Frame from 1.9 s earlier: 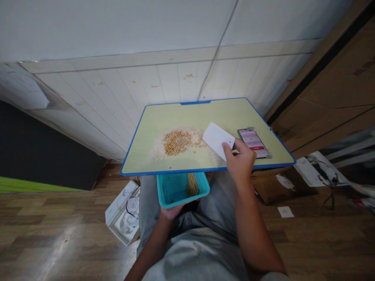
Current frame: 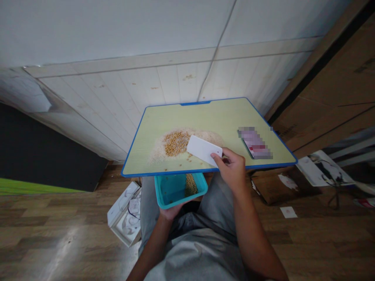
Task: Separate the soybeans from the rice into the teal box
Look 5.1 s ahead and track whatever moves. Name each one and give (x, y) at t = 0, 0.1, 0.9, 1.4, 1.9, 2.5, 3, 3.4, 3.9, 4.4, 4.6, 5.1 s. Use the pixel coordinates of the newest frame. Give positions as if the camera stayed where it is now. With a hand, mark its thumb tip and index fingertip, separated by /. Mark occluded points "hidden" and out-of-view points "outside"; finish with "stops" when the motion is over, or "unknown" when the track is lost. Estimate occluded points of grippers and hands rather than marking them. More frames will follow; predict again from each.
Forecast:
white plastic card: (204, 151) (205, 151) (187, 158) (186, 161) (185, 164) (170, 163) (132, 167) (156, 162) (195, 157) (201, 154) (210, 151) (215, 137)
teal plastic box: (181, 189) (181, 189) (185, 189) (185, 189) (183, 189) (163, 187) (148, 191) (156, 189) (186, 188) (188, 189) (190, 188) (192, 190)
left hand: (162, 183)/(177, 175) (161, 182)/(177, 175) (165, 182)/(183, 176) (167, 182)/(183, 175) (165, 183)/(181, 176) (146, 184)/(162, 174) (137, 186)/(146, 178) (141, 185)/(157, 177) (166, 182)/(183, 177) (168, 182)/(186, 178) (170, 185)/(186, 179) (179, 191)/(185, 178)
right hand: (212, 154)/(213, 159) (212, 154)/(213, 160) (195, 159)/(197, 165) (194, 160)/(195, 165) (193, 162)/(193, 165) (177, 164)/(176, 165) (140, 169)/(137, 168) (166, 164)/(164, 166) (203, 160)/(202, 164) (208, 159)/(208, 163) (216, 155)/(216, 159) (222, 140)/(221, 144)

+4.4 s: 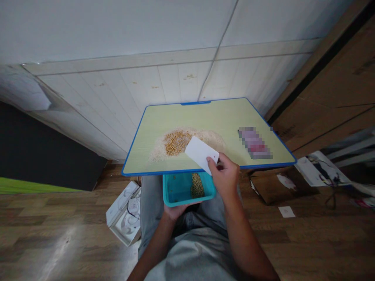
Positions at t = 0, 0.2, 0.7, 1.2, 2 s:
white plastic card: (202, 154) (211, 150) (216, 136) (211, 138) (199, 139)
left hand: (168, 182)/(186, 177) (170, 184)/(186, 178) (179, 190)/(185, 177) stops
right hand: (209, 158)/(209, 163) (217, 155)/(217, 159) (222, 139)/(222, 144) (218, 140)/(217, 144) (208, 140)/(205, 141)

